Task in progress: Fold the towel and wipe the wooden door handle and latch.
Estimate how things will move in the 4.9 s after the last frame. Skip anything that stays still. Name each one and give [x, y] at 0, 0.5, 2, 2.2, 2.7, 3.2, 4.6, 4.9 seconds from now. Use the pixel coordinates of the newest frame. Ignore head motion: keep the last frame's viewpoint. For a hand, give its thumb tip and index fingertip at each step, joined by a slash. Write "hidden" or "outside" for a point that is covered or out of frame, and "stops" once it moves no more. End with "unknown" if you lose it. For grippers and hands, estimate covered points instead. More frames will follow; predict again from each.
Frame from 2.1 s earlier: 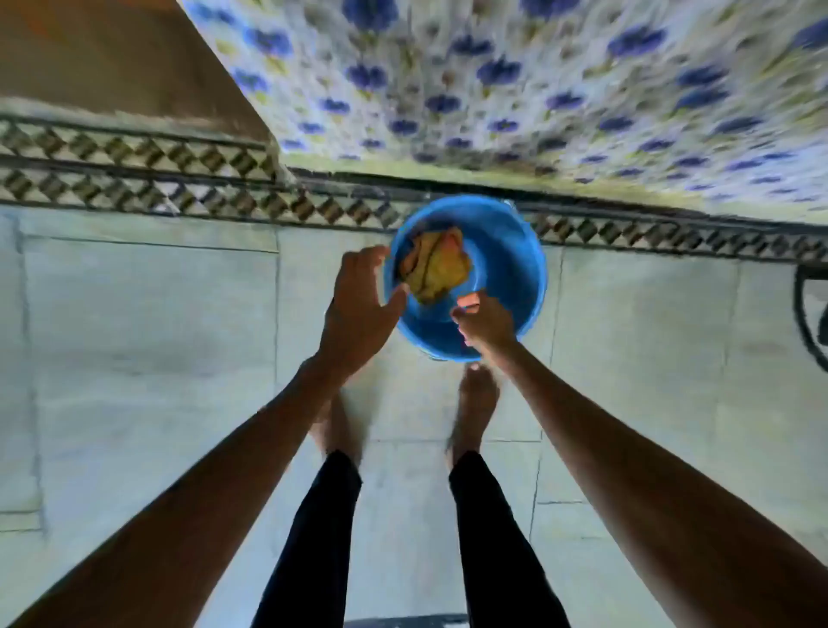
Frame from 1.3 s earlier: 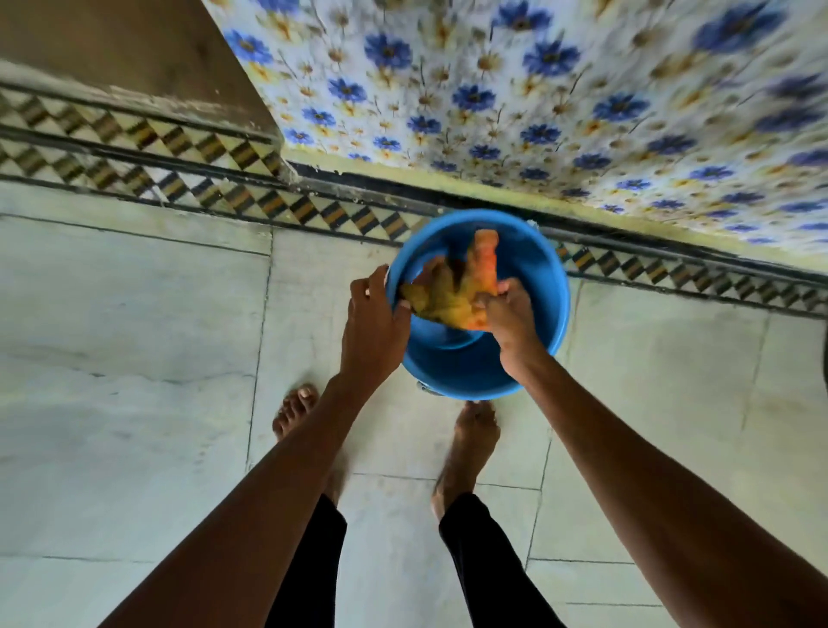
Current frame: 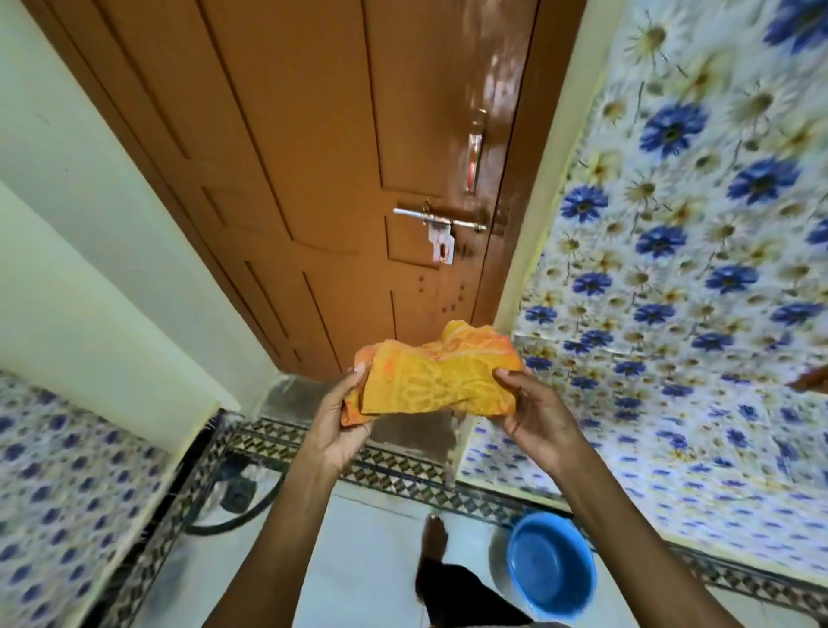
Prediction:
yellow and orange towel: [433, 375] [380, 286] [420, 176] [452, 111] [455, 130] [444, 155] [446, 184] [447, 178]
left hand: [370, 374]/[384, 368] [358, 294]/[345, 264] [399, 163]/[405, 135] [410, 86]/[421, 37] [427, 84]/[431, 33] stops
right hand: [495, 376]/[484, 361] [428, 290]/[418, 269] [449, 203]/[459, 193] [456, 164]/[473, 125] [446, 190]/[466, 133] [433, 197]/[459, 165] [464, 201]/[461, 202] [466, 190]/[468, 194]

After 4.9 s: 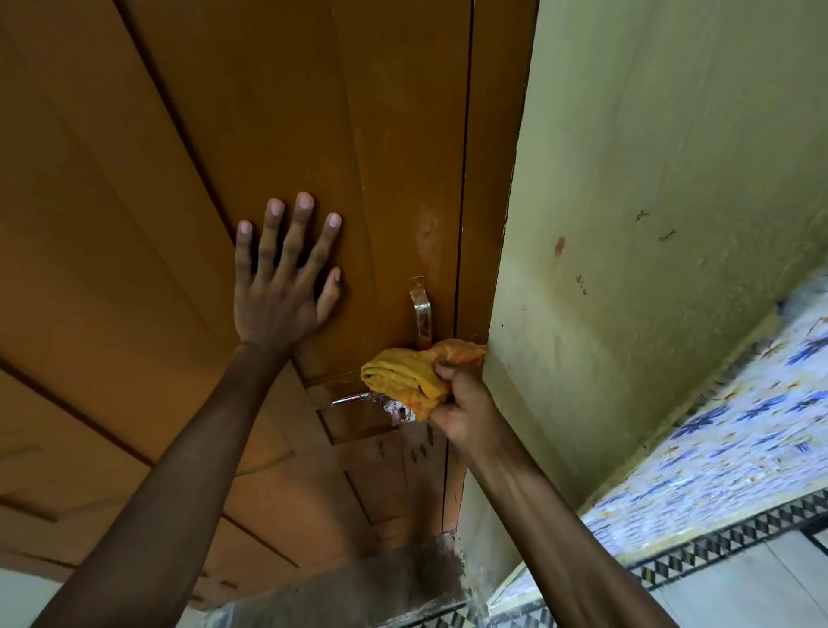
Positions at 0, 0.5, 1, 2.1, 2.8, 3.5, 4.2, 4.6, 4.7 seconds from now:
yellow and orange towel: [415, 374] [417, 373] [438, 390] [453, 325] [433, 345] [433, 350] [431, 355] [440, 368] [439, 362]
right hand: [431, 366]/[425, 361] [429, 361]/[422, 354] [444, 372]/[444, 362] [442, 321]/[455, 293] [422, 357]/[420, 334] [428, 359]/[426, 334] [428, 360]/[428, 335] [425, 369]/[424, 353] [425, 364]/[425, 353]

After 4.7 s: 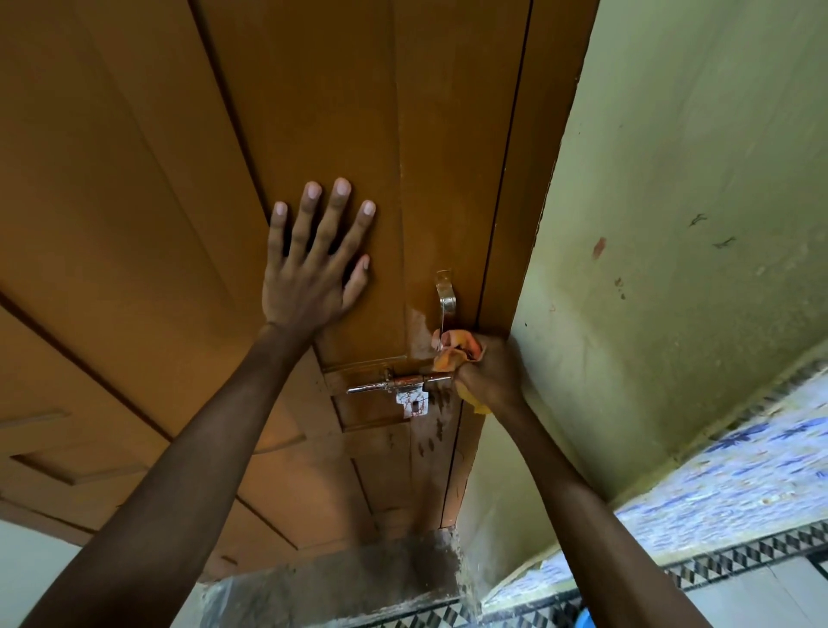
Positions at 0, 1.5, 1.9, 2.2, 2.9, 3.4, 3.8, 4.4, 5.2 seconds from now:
yellow and orange towel: [459, 357] [466, 329] [453, 343] [457, 365] [456, 375] [429, 385] [436, 378] [433, 369] [440, 375]
left hand: [361, 249]/[354, 197] [364, 252]/[357, 199] [364, 251]/[357, 199] [364, 251]/[356, 198] [361, 248]/[354, 197] [362, 250]/[355, 200] [362, 250]/[355, 199] [362, 251]/[356, 199] [360, 272]/[361, 225]
right hand: [444, 358]/[445, 347] [442, 310]/[440, 299] [435, 329]/[435, 313] [451, 373]/[448, 351] [433, 365]/[442, 347] [434, 378]/[435, 371] [442, 356]/[442, 356] [449, 340]/[457, 346] [432, 390]/[456, 362]

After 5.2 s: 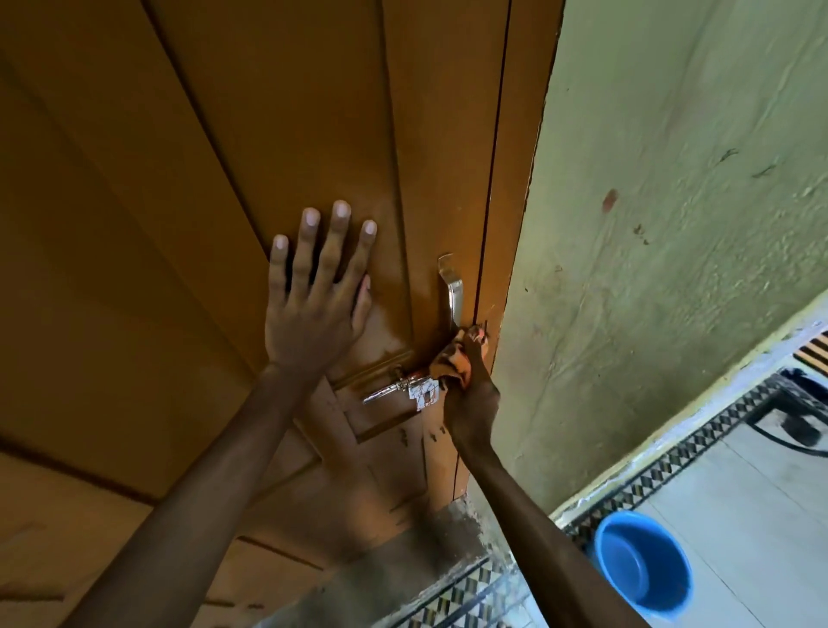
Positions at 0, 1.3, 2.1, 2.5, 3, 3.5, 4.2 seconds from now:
yellow and orange towel: [454, 359] [431, 395] [419, 385] [395, 398] [381, 404] [374, 415] [375, 403]
left hand: [364, 276]/[360, 225] [367, 279]/[365, 225] [365, 277]/[362, 225] [363, 276]/[365, 225] [364, 275]/[365, 224] [345, 302]/[353, 252] [347, 300]/[356, 252]
right hand: [450, 376]/[465, 342] [437, 411]/[440, 385] [413, 412]/[419, 367] [382, 419]/[396, 377] [370, 435]/[375, 396] [361, 429]/[368, 395] [367, 423]/[372, 382]

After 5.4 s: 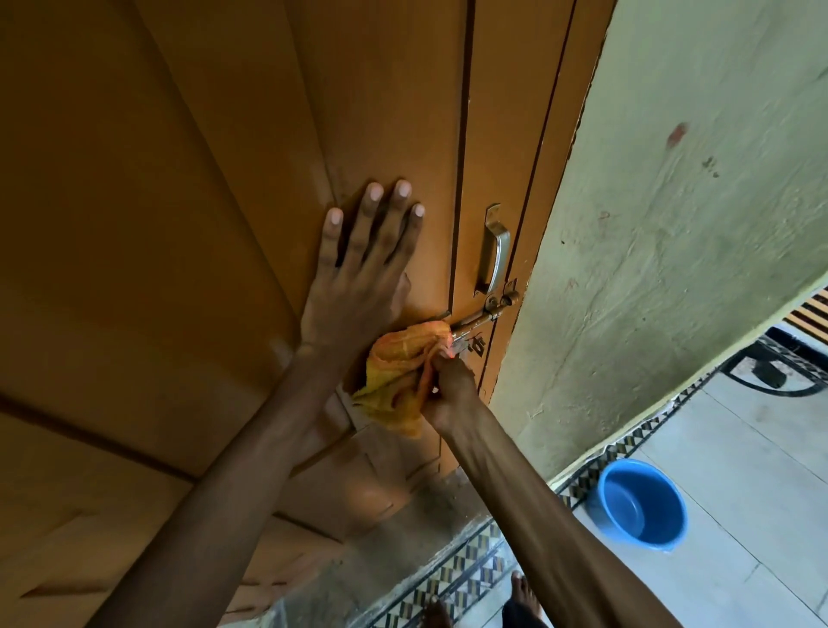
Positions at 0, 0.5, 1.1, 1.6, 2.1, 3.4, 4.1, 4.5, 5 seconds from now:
yellow and orange towel: hidden hidden [407, 418] [392, 422] [463, 388] [441, 376] [515, 388] [536, 387] [489, 394]

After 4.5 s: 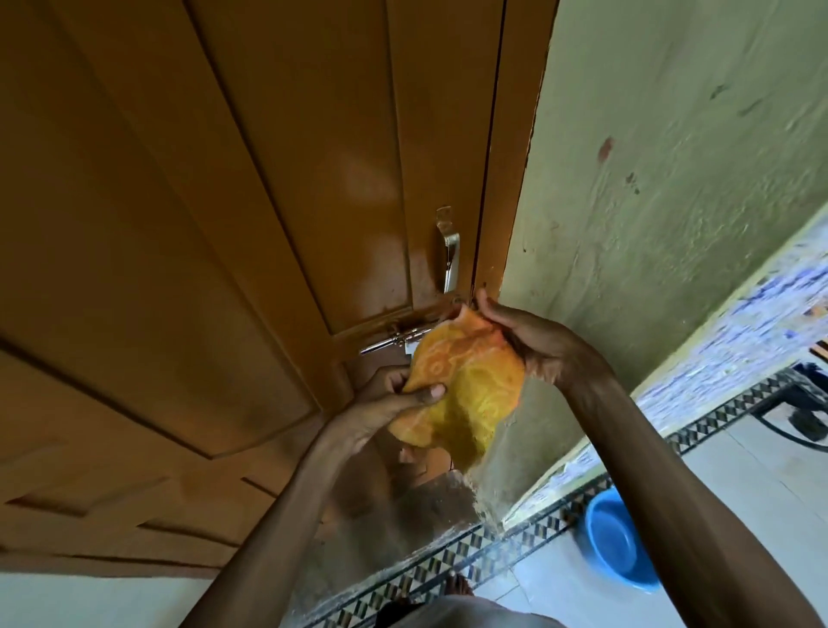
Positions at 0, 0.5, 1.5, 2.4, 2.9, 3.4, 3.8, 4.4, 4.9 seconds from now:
yellow and orange towel: [462, 385] [423, 388] [442, 387] [442, 406] [401, 362] [406, 358] [403, 366] [419, 337] [439, 377]
left hand: [452, 393]/[443, 387] [406, 374]/[406, 369] [419, 398]/[406, 387] [391, 371]/[401, 363] [362, 353]/[381, 317] [365, 354]/[385, 318] [360, 355]/[384, 320] [363, 358]/[383, 319] [368, 371]/[378, 329]
right hand: [477, 296]/[454, 321] [489, 340]/[451, 351] [458, 383]/[462, 365] [451, 393]/[452, 384] [411, 352]/[399, 336] [428, 354]/[424, 336] [423, 365]/[421, 352] [414, 371]/[415, 322] [469, 368]/[466, 348]

